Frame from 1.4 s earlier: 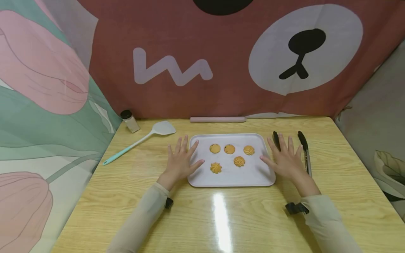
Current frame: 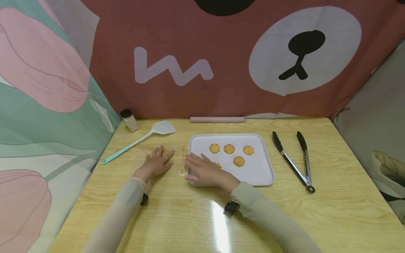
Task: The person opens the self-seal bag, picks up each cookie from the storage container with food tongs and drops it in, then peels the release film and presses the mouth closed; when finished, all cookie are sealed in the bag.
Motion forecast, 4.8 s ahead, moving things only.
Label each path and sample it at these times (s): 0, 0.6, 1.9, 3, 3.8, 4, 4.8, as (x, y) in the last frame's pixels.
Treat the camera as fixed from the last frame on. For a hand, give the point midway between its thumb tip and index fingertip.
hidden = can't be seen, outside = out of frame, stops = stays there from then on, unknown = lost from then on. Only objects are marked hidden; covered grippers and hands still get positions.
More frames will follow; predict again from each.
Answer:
left hand: (175, 156) (175, 157) (169, 150) stops
right hand: (187, 168) (180, 170) (180, 172) (259, 144) (302, 155) (302, 157) (300, 159)

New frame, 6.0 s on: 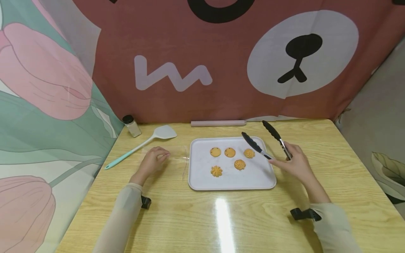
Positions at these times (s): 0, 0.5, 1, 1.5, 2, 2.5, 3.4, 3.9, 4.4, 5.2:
black-tipped metal food tongs: (277, 155) (256, 157) (244, 160) (240, 159) (240, 159) (240, 159) (235, 156) (218, 159) (210, 163) (199, 162)
round golden cookie: (215, 152) (215, 152) (215, 152) (215, 152) (215, 151) (216, 151) (210, 149) (193, 154) (186, 159) (176, 160)
right hand: (280, 151) (258, 154) (246, 158) (242, 158) (242, 158) (242, 158) (236, 156) (220, 160) (212, 163) (201, 162)

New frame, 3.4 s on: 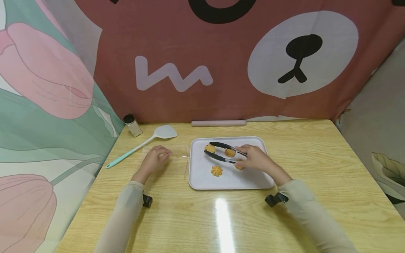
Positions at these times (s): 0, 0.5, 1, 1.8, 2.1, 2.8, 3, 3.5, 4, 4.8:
black-tipped metal food tongs: (235, 156) (218, 159) (210, 162) (199, 161) (194, 161) (191, 160) (191, 161) (202, 165) (216, 165) (237, 173)
round golden cookie: (210, 149) (194, 153) (186, 159) (176, 159) (172, 159) (170, 160) stops
right hand: (236, 156) (221, 159) (213, 163) (201, 162) (196, 161) (193, 161) (195, 161) (206, 165) (221, 166) (243, 174)

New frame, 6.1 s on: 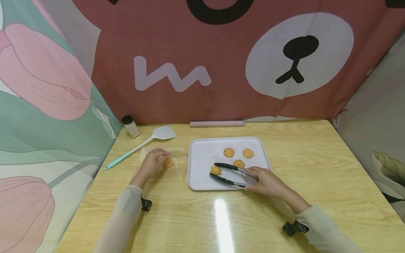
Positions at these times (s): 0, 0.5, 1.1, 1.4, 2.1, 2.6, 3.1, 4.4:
black-tipped metal food tongs: (240, 177) (240, 177) (235, 172) (230, 170) (213, 166) (206, 165) (199, 164) (186, 161)
flower-shaped golden cookie: (216, 171) (216, 170) (211, 165) (207, 163) (190, 162) (184, 162) (178, 162) (168, 160)
right hand: (246, 179) (246, 179) (241, 173) (236, 171) (218, 168) (211, 167) (203, 165) (187, 162)

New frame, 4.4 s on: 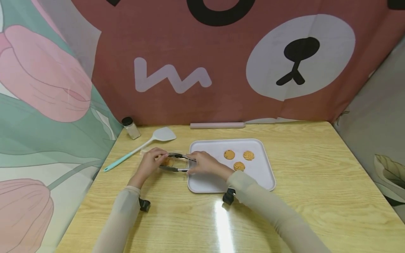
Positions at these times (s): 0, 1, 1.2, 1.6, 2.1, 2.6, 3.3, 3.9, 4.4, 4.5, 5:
black-tipped metal food tongs: (186, 163) (201, 165) (208, 166) (223, 162) (240, 160) (247, 159) (250, 159) (249, 160) (244, 158) (241, 158) (225, 163)
round golden cookie with dark specks: (229, 155) (229, 155) (229, 155) (229, 155) (229, 155) (229, 155) (229, 155) (229, 154) (221, 151) (218, 151) (202, 158)
right hand: (188, 164) (206, 166) (212, 167) (228, 164) (243, 162) (251, 161) (254, 160) (253, 160) (248, 160) (245, 160) (229, 165)

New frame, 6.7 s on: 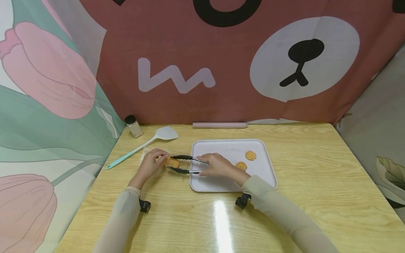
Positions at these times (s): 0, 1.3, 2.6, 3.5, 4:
black-tipped metal food tongs: (196, 165) (190, 162) (218, 164) (250, 167) (258, 172)
right hand: (199, 166) (193, 164) (223, 166) (256, 171) (265, 175)

